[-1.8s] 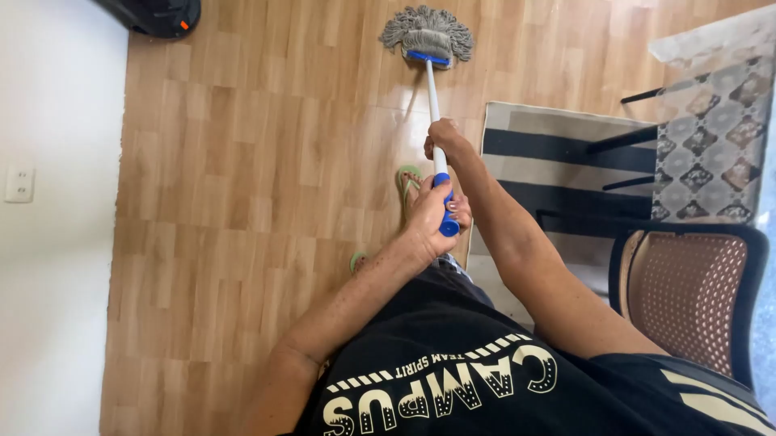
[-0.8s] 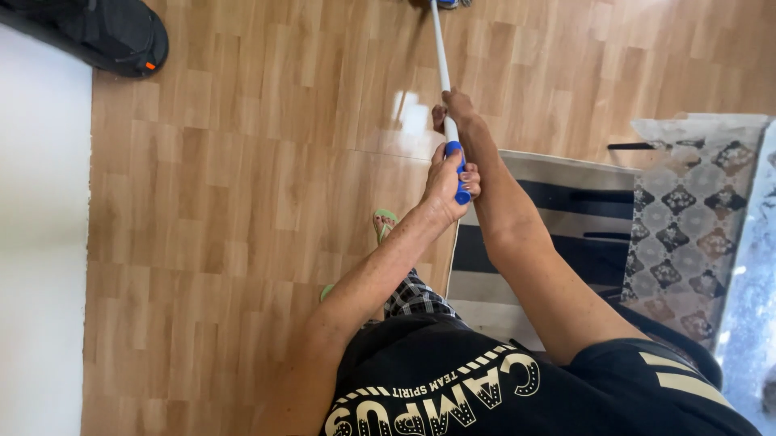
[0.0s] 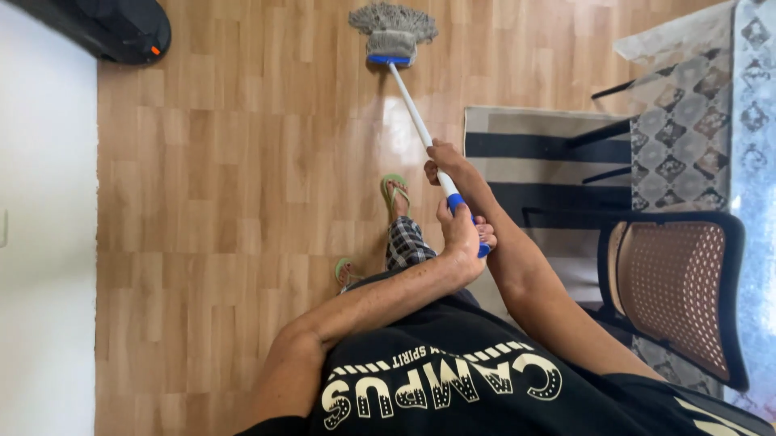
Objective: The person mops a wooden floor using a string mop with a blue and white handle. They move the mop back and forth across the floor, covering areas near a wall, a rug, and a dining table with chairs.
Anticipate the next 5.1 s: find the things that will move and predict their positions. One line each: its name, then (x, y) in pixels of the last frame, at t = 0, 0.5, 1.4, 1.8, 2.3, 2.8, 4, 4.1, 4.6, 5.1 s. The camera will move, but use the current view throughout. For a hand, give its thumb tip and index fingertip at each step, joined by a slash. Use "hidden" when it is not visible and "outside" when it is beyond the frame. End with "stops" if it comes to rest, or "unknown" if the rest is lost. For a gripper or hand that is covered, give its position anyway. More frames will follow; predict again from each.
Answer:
string mop with blue and white handle: (418, 122) (418, 27) (403, 81) (399, 121) (401, 36) outside (373, 6) (370, 28) (383, 101) (385, 47)
left hand: (464, 201)/(453, 195) (458, 93)/(446, 95) (430, 156)/(426, 152) (454, 188)/(441, 188) (443, 90)/(432, 94) outside (387, 63)/(381, 59) (386, 82)/(381, 79) (405, 140)/(407, 138) (402, 96)/(401, 94)
right hand: (427, 151)/(427, 146) (425, 66)/(424, 70) (405, 115)/(408, 120) (405, 143)/(410, 148) (401, 79)/(406, 88) outside/(400, 9) (386, 84)/(383, 89) (386, 107)/(382, 112) (418, 186)/(419, 196) (409, 131)/(411, 144)

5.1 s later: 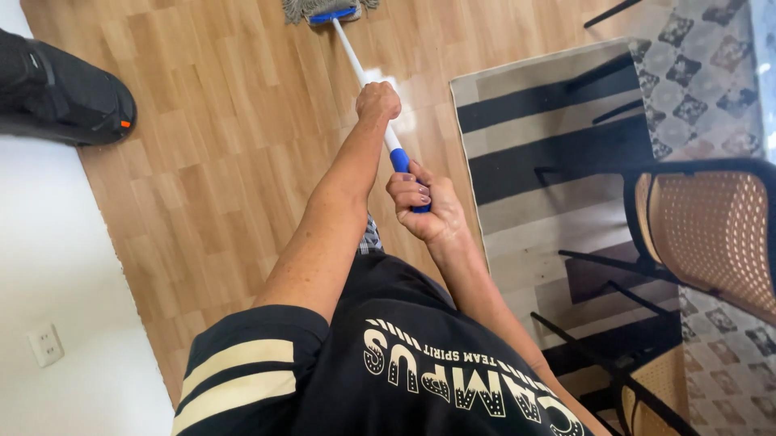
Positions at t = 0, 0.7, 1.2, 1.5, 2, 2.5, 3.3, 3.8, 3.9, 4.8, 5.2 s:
string mop with blue and white handle: (359, 70) outside (362, 120) (378, 185) (352, 125) (311, 22) (331, 187) (327, 209) (325, 204) (281, 14) (283, 32)
left hand: (389, 104)/(387, 100) (367, 58)/(365, 46) (400, 155)/(399, 149) (424, 194)/(423, 194) (406, 143)/(402, 146) (359, 67)/(354, 73) (393, 217)/(378, 187) (376, 200)/(378, 194) (375, 195)/(379, 194) (325, 44)/(326, 48) (319, 71)/(315, 68)
right hand: (410, 164)/(415, 177) (384, 91)/(385, 104) (427, 224)/(431, 232) (472, 293)/(474, 300) (439, 211)/(436, 218) (373, 95)/(374, 104) (399, 304)/(406, 313) (395, 319)/(403, 336) (391, 304)/(394, 315) (351, 84)/(345, 87) (335, 121)/(334, 128)

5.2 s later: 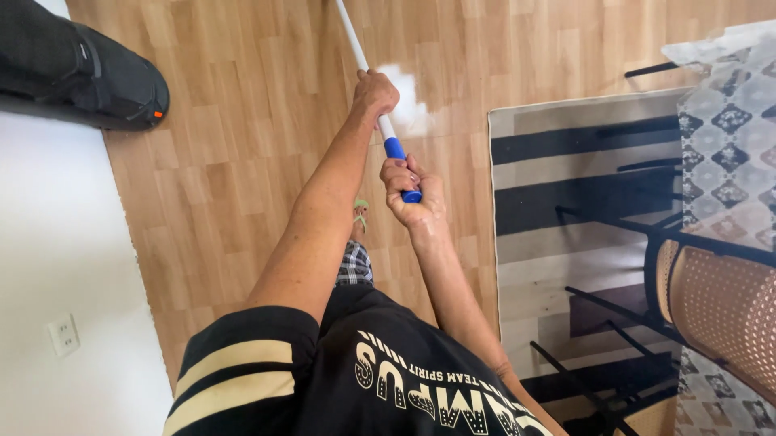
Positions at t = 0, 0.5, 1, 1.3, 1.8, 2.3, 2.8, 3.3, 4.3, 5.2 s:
string mop with blue and white handle: (360, 57) (382, 186) (395, 262) (394, 232) (368, 120) (358, 81) (372, 198) (378, 299) (347, 156) (336, 330)
left hand: (381, 92)/(374, 87) (418, 197)/(413, 187) (433, 245)/(431, 244) (433, 216)/(432, 216) (404, 138)/(407, 141) (380, 113)/(380, 109) (400, 222)/(398, 206) (415, 296)/(406, 297) (379, 163)/(378, 166) (377, 320)/(371, 290)
right hand: (405, 157)/(405, 165) (437, 292)/(441, 297) (463, 360)/(457, 362) (467, 323)/(468, 336) (426, 213)/(423, 215) (395, 181)/(394, 188) (410, 315)/(410, 324) (438, 421)/(440, 430) (390, 231)/(389, 238) outside

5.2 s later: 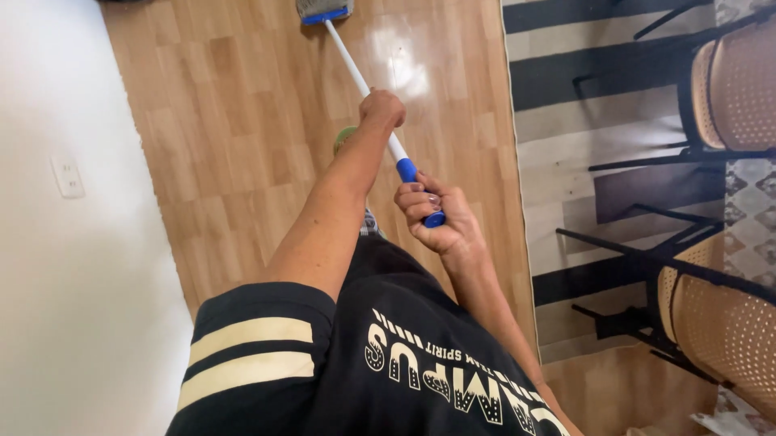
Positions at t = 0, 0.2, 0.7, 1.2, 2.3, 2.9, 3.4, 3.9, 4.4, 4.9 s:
string mop with blue and white handle: (355, 73) (359, 96) (336, 55) outside (317, 77) (313, 88) outside outside outside (253, 93)
left hand: (396, 125)/(386, 100) (403, 131)/(386, 116) (369, 78)/(351, 67) outside (374, 114)/(367, 126) (369, 118)/(365, 99) (326, 34)/(319, 16) outside (296, 54)/(299, 56) (311, 142)/(291, 122)
right hand: (418, 173)/(424, 187) (424, 191)/(432, 204) (396, 141)/(404, 154) outside (378, 193)/(381, 207) (382, 193)/(387, 208) (322, 40)/(328, 54) outside (279, 84)/(281, 75) (316, 204)/(314, 205)

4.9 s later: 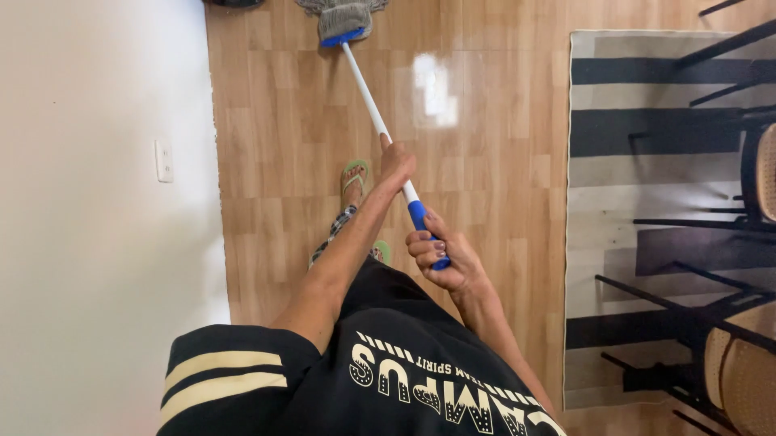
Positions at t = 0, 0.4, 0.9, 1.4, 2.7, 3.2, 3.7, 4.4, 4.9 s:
string mop with blue and white handle: (372, 108) (370, 68) outside outside (333, 64) outside (337, 69) (360, 222) (335, 154)
left hand: (403, 158)/(383, 137) (410, 118)/(387, 96) (355, 11)/outside (335, 2)/outside (381, 106)/(378, 75) (351, 55)/(334, 22) (356, 120)/(360, 130) (398, 242)/(384, 208) (374, 167)/(375, 165)
right hand: (426, 218)/(423, 218) (432, 165)/(433, 176) (364, 33)/(365, 35) (338, 20)/(341, 18) (385, 120)/(389, 132) (333, 66)/(336, 75) (366, 185)/(369, 171) (433, 360)/(439, 373) (381, 269)/(387, 280)

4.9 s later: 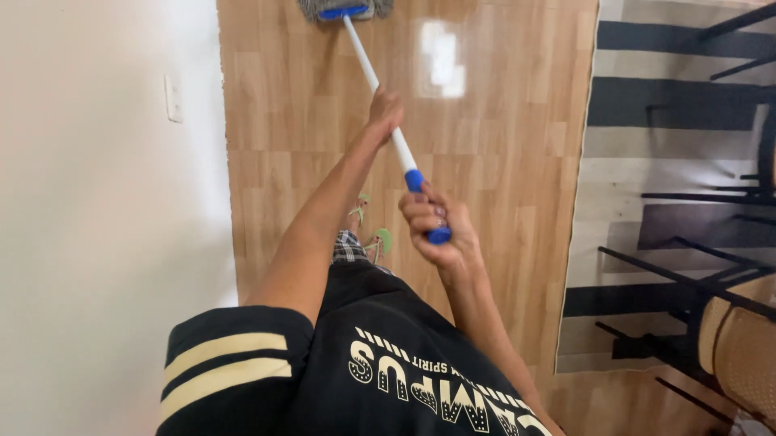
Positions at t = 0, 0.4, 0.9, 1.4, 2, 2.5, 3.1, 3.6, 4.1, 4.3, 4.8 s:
string mop with blue and white handle: (370, 75) (368, 76) (379, 199) (382, 230) (367, 81) (387, 89) (423, 269) (430, 234) (447, 76) (449, 23) (450, 39)
left hand: (400, 102)/(400, 102) (400, 107)/(397, 100) (400, 195)/(408, 201) (396, 222)/(405, 227) (381, 105)/(387, 111) (394, 119)/(381, 95) (433, 250)/(425, 241) (436, 226)/(440, 231) (447, 100)/(445, 95) (439, 56)/(439, 43) (442, 71)/(424, 49)
right hand: (424, 185)/(428, 197) (405, 188)/(404, 199) (420, 331)/(424, 341) (424, 348)/(430, 360) (402, 179)/(406, 194) (420, 209)/(421, 205) (464, 387)/(465, 400) (463, 325)/(465, 338) (489, 159)/(490, 171) (484, 100)/(485, 110) (479, 133)/(478, 140)

